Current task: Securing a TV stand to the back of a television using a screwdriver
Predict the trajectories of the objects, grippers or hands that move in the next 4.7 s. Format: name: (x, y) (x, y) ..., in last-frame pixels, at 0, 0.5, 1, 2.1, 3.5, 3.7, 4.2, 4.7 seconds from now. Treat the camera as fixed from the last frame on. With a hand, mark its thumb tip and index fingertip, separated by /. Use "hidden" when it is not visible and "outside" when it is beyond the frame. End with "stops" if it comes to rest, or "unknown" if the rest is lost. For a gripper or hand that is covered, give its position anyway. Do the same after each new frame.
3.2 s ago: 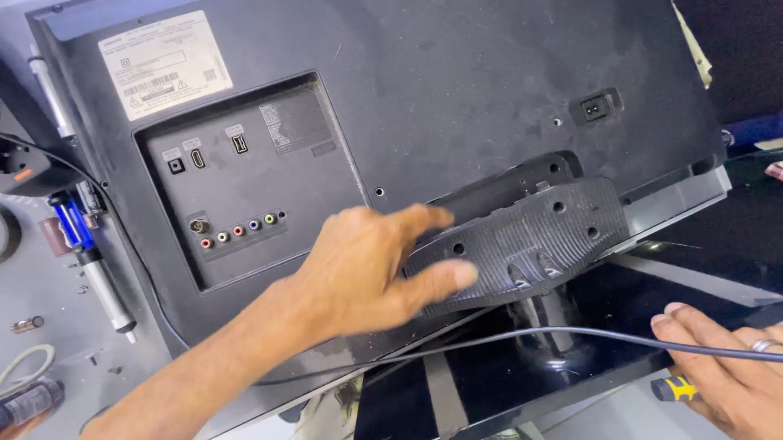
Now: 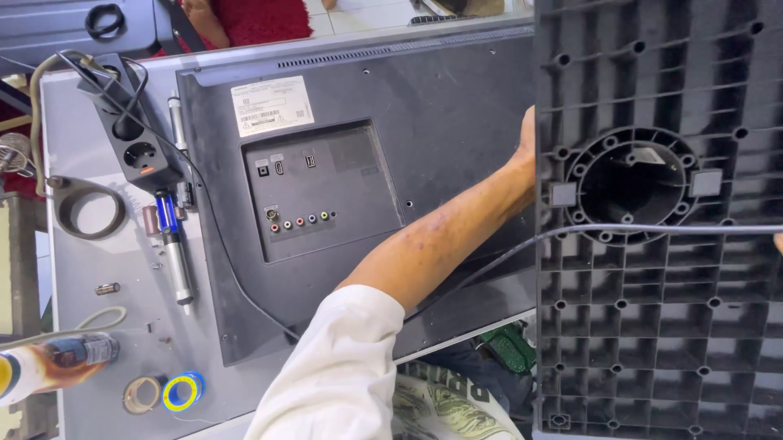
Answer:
black TV stand: (648, 220) (626, 236) (670, 200) (642, 280) (561, 295) (555, 294) (531, 302) (526, 294)
yellow and black screwdriver: hidden hidden (699, 326) (597, 400) hidden hidden hidden (628, 357)
left hand: (579, 57)/(592, 131) (595, 79)/(581, 150) (577, 143)/(541, 184) (461, 229)/(452, 234) (467, 312)/(435, 265) (463, 301)/(431, 256) (449, 280)/(434, 222) (444, 269)/(438, 222)

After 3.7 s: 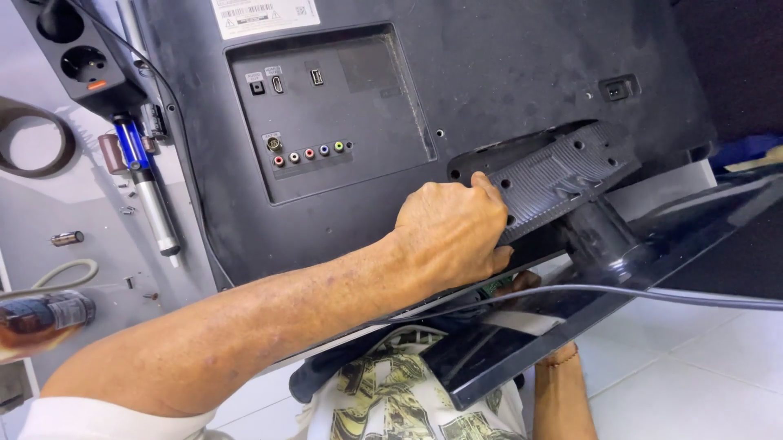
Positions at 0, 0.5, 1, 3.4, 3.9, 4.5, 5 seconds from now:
black TV stand: (599, 238) (577, 247) (580, 239) (576, 196) (582, 197) (585, 227) (579, 242)
yellow and black screwdriver: hidden hidden (688, 304) hidden hidden (646, 179) (624, 189)
left hand: (508, 249)/(471, 198) (491, 226)/(473, 157) (486, 213)/(478, 157) (426, 205)/(468, 153) (433, 208)/(468, 151) (459, 208)/(473, 156) (514, 120)/(519, 131)
right hand: (541, 259)/(536, 251) (584, 299)/(589, 286) (664, 275)/(664, 243) unknown

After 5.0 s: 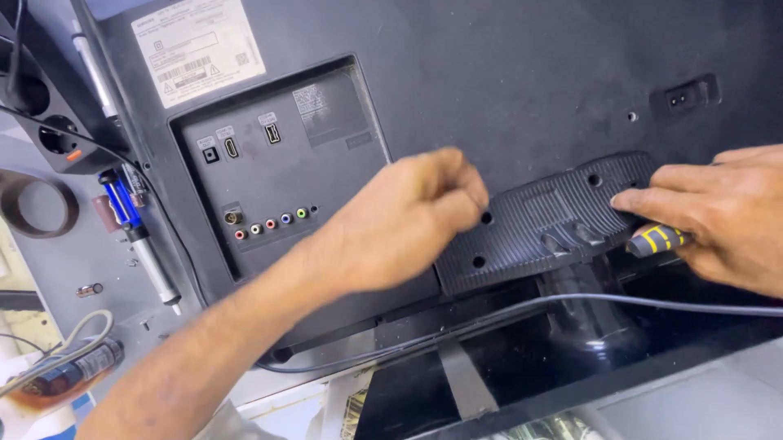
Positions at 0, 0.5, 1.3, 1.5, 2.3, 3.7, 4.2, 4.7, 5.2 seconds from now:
yellow and black screwdriver: (655, 240) (662, 245) (655, 247) (654, 249) (653, 249) hidden (675, 241) stops
left hand: (465, 207)/(478, 212) (547, 141)/(585, 109) (646, 149)/(578, 158) (583, 149)/(593, 171) (606, 178)/(586, 174) (494, 206)/(476, 216) (481, 212)/(470, 230) (463, 238)/(472, 192) (478, 279)/(467, 236)
right hand: (665, 234)/(617, 196) (636, 240)/(619, 199) (645, 236)/(620, 202) stops

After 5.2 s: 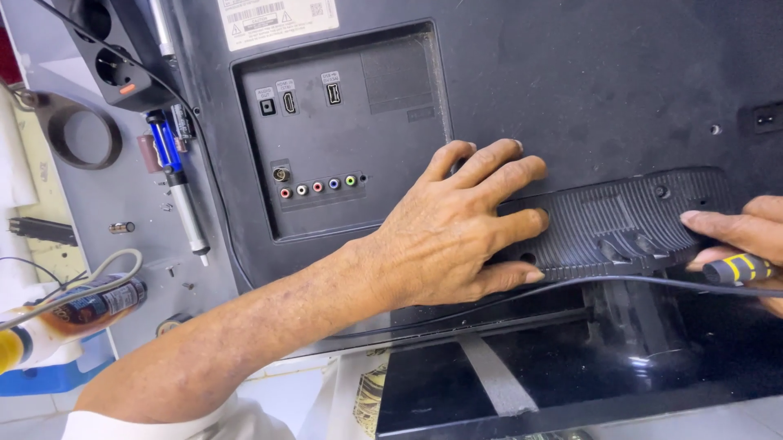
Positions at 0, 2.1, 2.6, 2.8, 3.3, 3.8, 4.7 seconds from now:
black TV stand: (634, 312) (600, 286) (602, 287) (599, 289) (603, 293) (601, 294) (608, 299)
yellow and black screwdriver: (738, 270) hidden hidden hidden (669, 201) (672, 224) (628, 222)
small dark screw: hidden hidden hidden hidden (520, 201) (523, 205) (492, 204)
left hand: (539, 274)/(532, 228) (521, 284)/(502, 201) (521, 284)/(509, 202) (521, 278)/(505, 205) (523, 278)/(502, 216) (523, 282)/(500, 218) (521, 286)/(500, 221)

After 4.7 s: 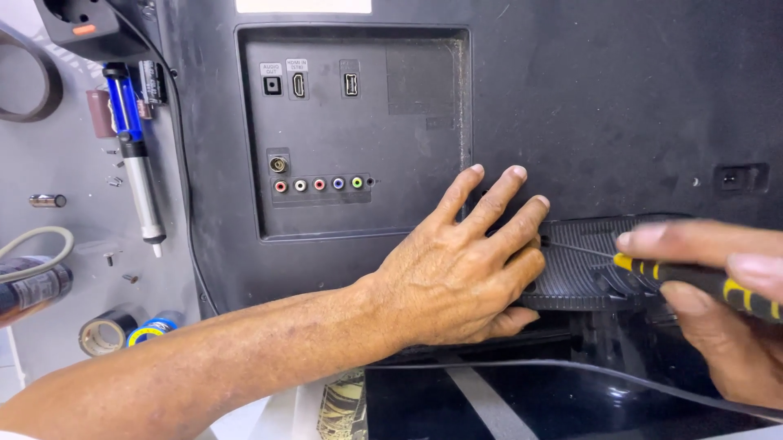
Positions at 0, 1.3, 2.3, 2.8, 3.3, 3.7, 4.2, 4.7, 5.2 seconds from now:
yellow and black screwdriver: (655, 269) (644, 257) (646, 258) (638, 261) (642, 255) (639, 264) (642, 262) (650, 266) (657, 264)
right hand: (683, 287)/(674, 249) (642, 254)/(689, 227) (679, 279)/(704, 232) (649, 288)/(687, 239) (640, 291)/(704, 228) (621, 273)/(618, 248) (681, 290)/(699, 246) (666, 291)/(677, 265) (701, 290)/(698, 262)

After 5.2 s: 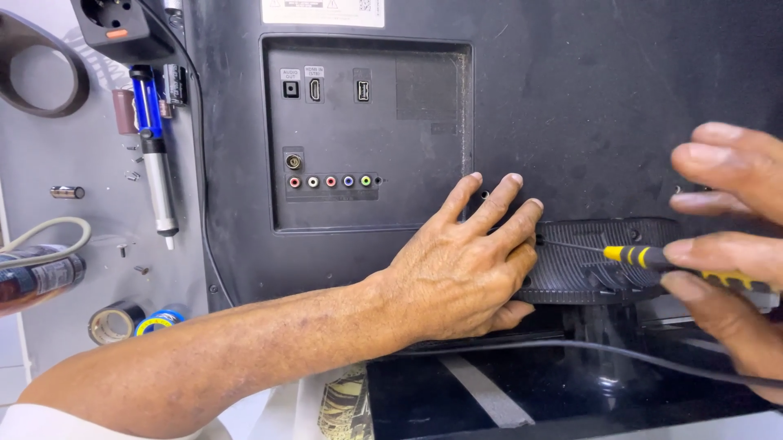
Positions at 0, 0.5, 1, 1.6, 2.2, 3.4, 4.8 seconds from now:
yellow and black screwdriver: (641, 257) (638, 245) (636, 238) (630, 263) (637, 248) (641, 245) (645, 252)
small dark screw: (540, 240) (538, 239) (538, 239) (540, 238) (541, 237) (545, 237) (557, 233)
left hand: (526, 310)/(521, 242) (526, 310)/(520, 242) (524, 308)/(520, 242) (524, 308)/(523, 242) (526, 310)/(518, 232) (540, 305)/(524, 230) (543, 296)/(523, 239)
right hand: (680, 279)/(676, 254) (632, 245)/(649, 225) (643, 252)/(679, 212) (615, 284)/(672, 257) (610, 262)/(678, 233) (625, 246)/(644, 234) (619, 296)/(673, 252)

